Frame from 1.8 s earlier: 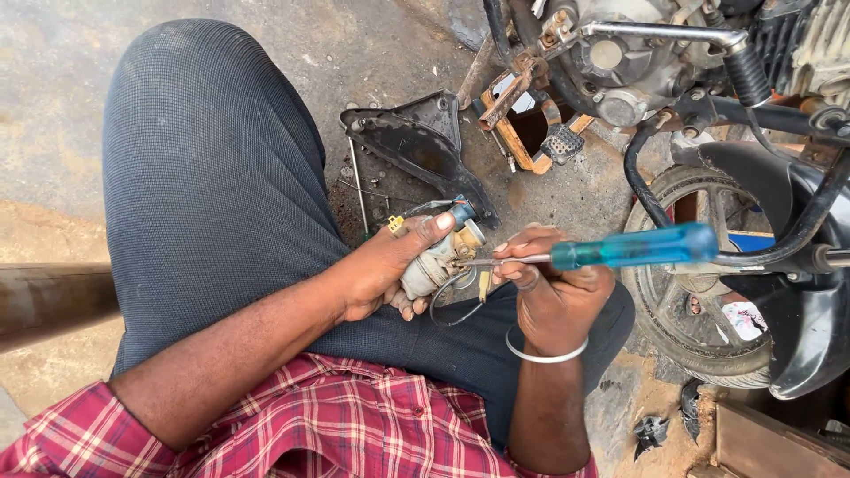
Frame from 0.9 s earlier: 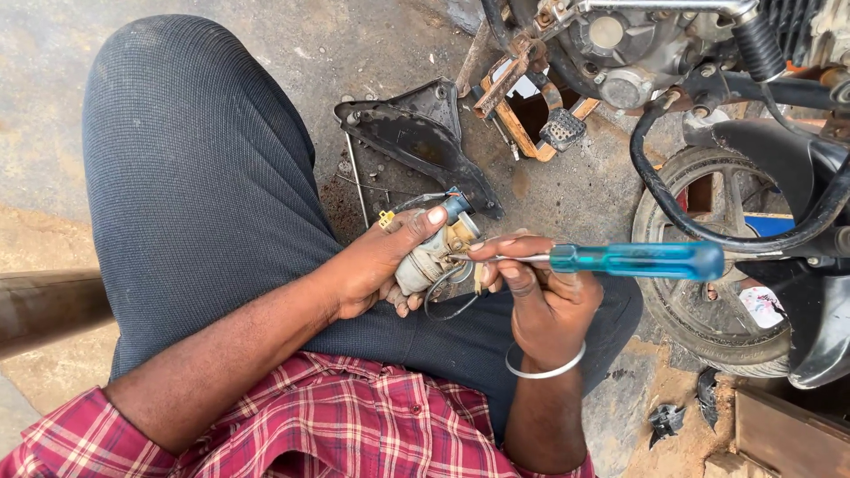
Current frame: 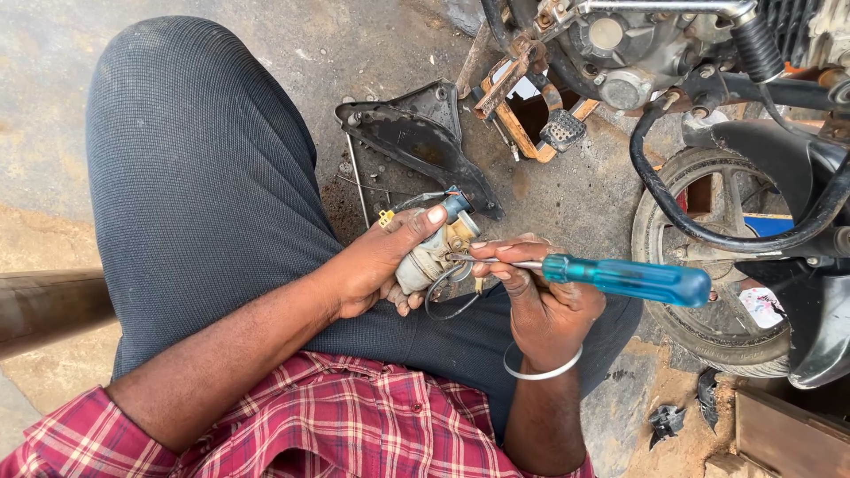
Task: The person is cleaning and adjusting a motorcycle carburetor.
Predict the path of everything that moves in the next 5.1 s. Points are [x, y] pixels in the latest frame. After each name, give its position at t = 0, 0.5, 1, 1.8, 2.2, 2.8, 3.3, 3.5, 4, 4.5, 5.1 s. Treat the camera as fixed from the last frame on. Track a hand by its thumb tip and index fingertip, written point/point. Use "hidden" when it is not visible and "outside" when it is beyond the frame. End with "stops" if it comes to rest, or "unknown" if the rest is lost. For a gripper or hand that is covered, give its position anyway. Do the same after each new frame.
motorcycle carburetor with wires: [436, 251] [436, 251] [436, 252] [437, 251] [439, 250] [444, 260] [439, 241] [437, 238] [434, 234] stops
blue-handled screwdriver: [591, 272] [592, 259] [593, 276] [594, 272] [600, 288] [632, 377] [576, 412] [563, 404] [558, 393] [540, 382] [599, 343]
left hand: [435, 209]/[455, 242] [437, 211]/[454, 242] [436, 213]/[454, 243] [435, 212]/[452, 241] [433, 214]/[451, 238] [427, 251]/[456, 220] [425, 242]/[441, 189] [426, 243]/[437, 185] [426, 244]/[433, 182] [432, 245]/[426, 179] [413, 212]/[441, 194]
right hand: [499, 267]/[502, 250] [511, 272]/[512, 239] [495, 276]/[513, 260] [500, 272]/[509, 252] [516, 283]/[512, 261] [569, 361]/[593, 336] [528, 372]/[567, 355] [521, 367]/[555, 348] [514, 355]/[551, 341] [487, 333]/[518, 326] [541, 311]/[591, 291]

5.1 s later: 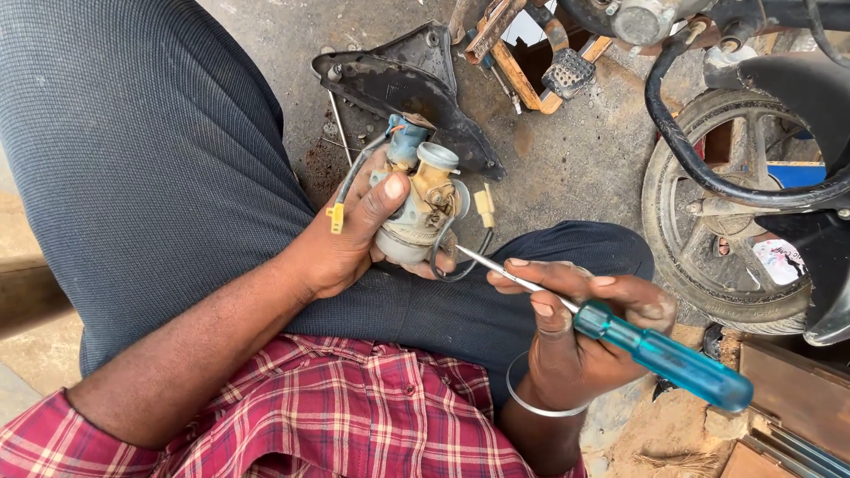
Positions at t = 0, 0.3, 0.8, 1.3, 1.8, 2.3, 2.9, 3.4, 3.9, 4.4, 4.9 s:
motorcycle carburetor with wires: [421, 199] [413, 201] [346, 254] [347, 248] [354, 248] [356, 246] [360, 246] [357, 246] [355, 247] [358, 240] [360, 234]
blue-handled screwdriver: [611, 329] [615, 278] [587, 261] [562, 347] [546, 340] [533, 340] [531, 339] [533, 336] [532, 336] [534, 326] [541, 311]
left hand: [397, 180]/[433, 158] [410, 231]/[424, 163] [359, 324]/[361, 213] [353, 313]/[363, 219] [361, 308]/[365, 221] [375, 308]/[372, 234] [379, 306]/[374, 238] [377, 305]/[372, 236] [374, 309]/[368, 239] [375, 304]/[369, 230] [374, 298]/[367, 223]
right hand: [545, 292]/[604, 270] [585, 287]/[600, 258] [580, 261]/[596, 243] [599, 388]/[609, 353] [581, 394]/[580, 348] [564, 413]/[563, 359] [562, 416]/[555, 361] [566, 412]/[562, 355] [570, 392]/[584, 342] [633, 380]/[644, 349] [645, 370]/[653, 332]

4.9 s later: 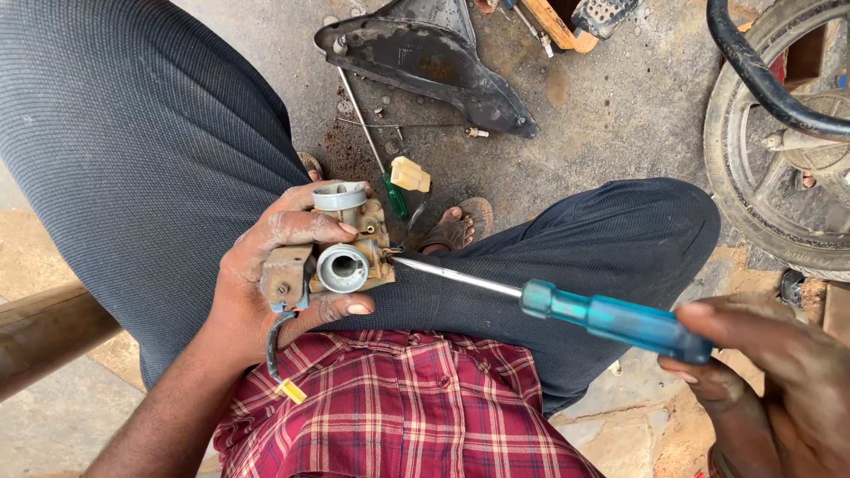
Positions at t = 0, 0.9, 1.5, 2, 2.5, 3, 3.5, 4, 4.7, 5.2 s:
motorcycle carburetor with wires: [340, 248] [342, 245] [344, 249] [342, 244] [344, 244] [362, 242] [356, 243] [359, 241] [372, 255] [367, 256]
blue-handled screwdriver: [558, 304] [553, 295] [542, 276] [551, 280] [548, 284] [565, 285] [542, 303] [539, 293] [534, 312] [532, 319]
left hand: [366, 314]/[345, 236] [368, 304]/[349, 228] [368, 308]/[350, 232] [365, 302]/[347, 223] [367, 303]/[350, 222] [387, 297]/[370, 223] [376, 301]/[363, 223] [384, 302]/[371, 228] [390, 310]/[380, 241] [384, 313]/[376, 245]
right hand: [684, 370]/[694, 324] [679, 361]/[684, 292] [609, 312]/[661, 267] [639, 339]/[660, 242] [666, 341]/[659, 290] [658, 333]/[687, 294] [631, 380]/[648, 316] [585, 339]/[590, 310] [542, 329]/[525, 297] [523, 343]/[522, 294]

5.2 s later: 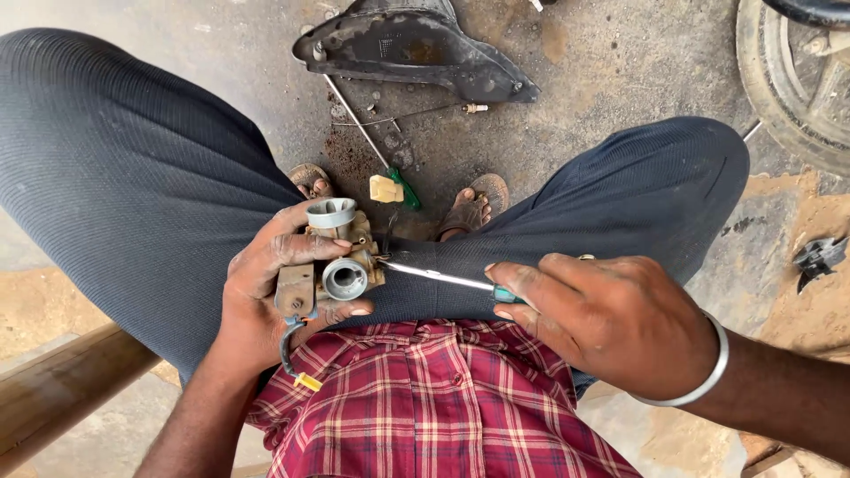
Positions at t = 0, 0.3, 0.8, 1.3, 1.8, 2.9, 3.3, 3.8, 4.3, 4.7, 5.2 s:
motorcycle carburetor with wires: [337, 259] [319, 253] [328, 260] [328, 260] [325, 263] [330, 266] [328, 263] [321, 260] stops
blue-handled screwdriver: [515, 293] [518, 296] [514, 299] [507, 309] [510, 295] [514, 306] [505, 308] [510, 313] [505, 308] [505, 311] [514, 301]
left hand: [367, 312]/[342, 247] [349, 311]/[319, 242] [358, 313]/[333, 248] [355, 317]/[331, 247] [356, 316]/[328, 249] [360, 319]/[331, 253] [357, 317]/[332, 249] [353, 319]/[323, 247] stops
right hand: [510, 320]/[500, 270] [542, 310]/[505, 268] [520, 333]/[490, 286] [517, 319]/[486, 304] [518, 318]/[494, 272] [525, 310]/[483, 295] [509, 310]/[483, 302] [530, 312]/[499, 290] [533, 334]/[487, 294] [535, 341]/[487, 309] [544, 314]/[515, 292]

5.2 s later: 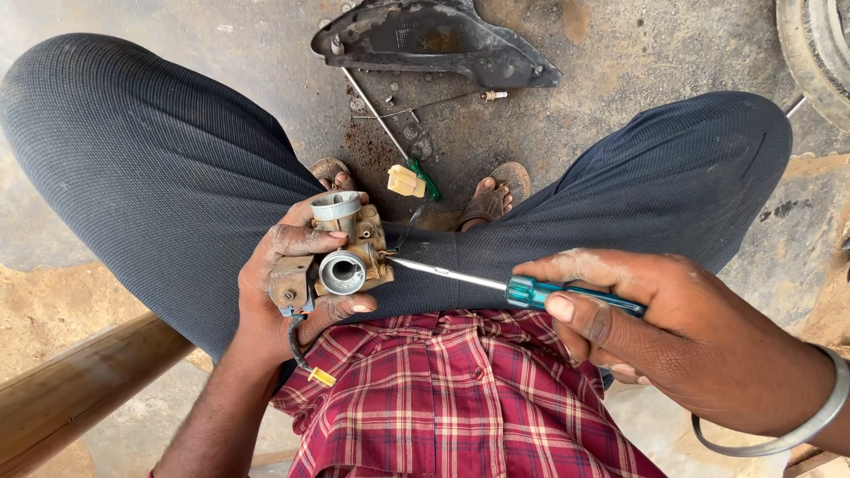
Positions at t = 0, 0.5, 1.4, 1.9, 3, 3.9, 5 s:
motorcycle carburetor with wires: [340, 255] [341, 256] [339, 254] [339, 254] [340, 252] [277, 241] [526, 215]
blue-handled screwdriver: [534, 293] [535, 293] [531, 294] [525, 292] [523, 308] [426, 209] [382, 232]
left hand: [368, 312]/[339, 240] [371, 312]/[342, 241] [369, 309]/[341, 241] [368, 309]/[338, 240] [368, 307]/[341, 237] [181, 244]/[279, 177] [398, 192]/[404, 145]
right hand: [564, 306]/[535, 285] [566, 302]/[535, 283] [550, 329]/[518, 278] [558, 344]/[512, 279] [563, 356]/[509, 322] [440, 217]/[431, 198] [563, 225]/[507, 149]

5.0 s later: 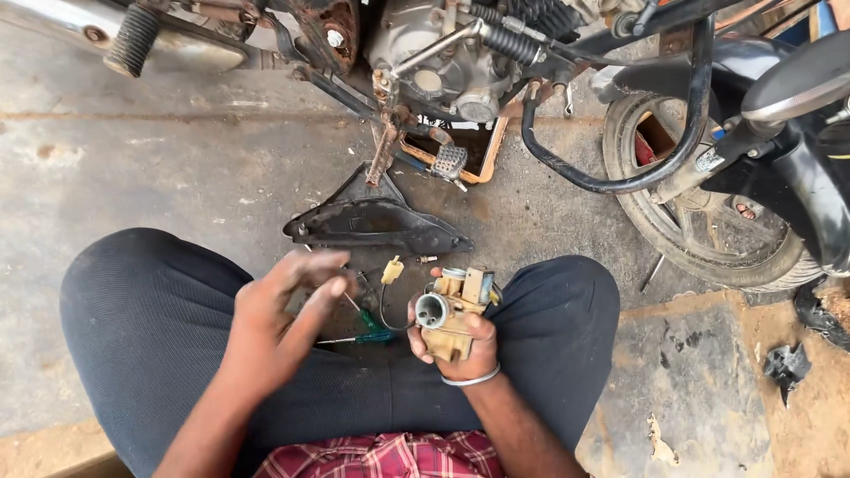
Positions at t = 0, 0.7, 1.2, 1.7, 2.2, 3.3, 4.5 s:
motorcycle carburetor with wires: [450, 312] [448, 320] [437, 318] [419, 326] [437, 315] [496, 322] [512, 326]
left hand: [348, 292]/[353, 266] [306, 242]/[302, 225] [349, 276]/[334, 243] [390, 337]/[382, 330] [349, 298]/[342, 302] [391, 205]/[390, 188] outside
right hand: [473, 315]/[433, 269] [481, 320]/[419, 278] [462, 325]/[414, 279] [419, 346]/[400, 289] [466, 313]/[411, 283] [508, 343]/[474, 274] [535, 335]/[491, 283]

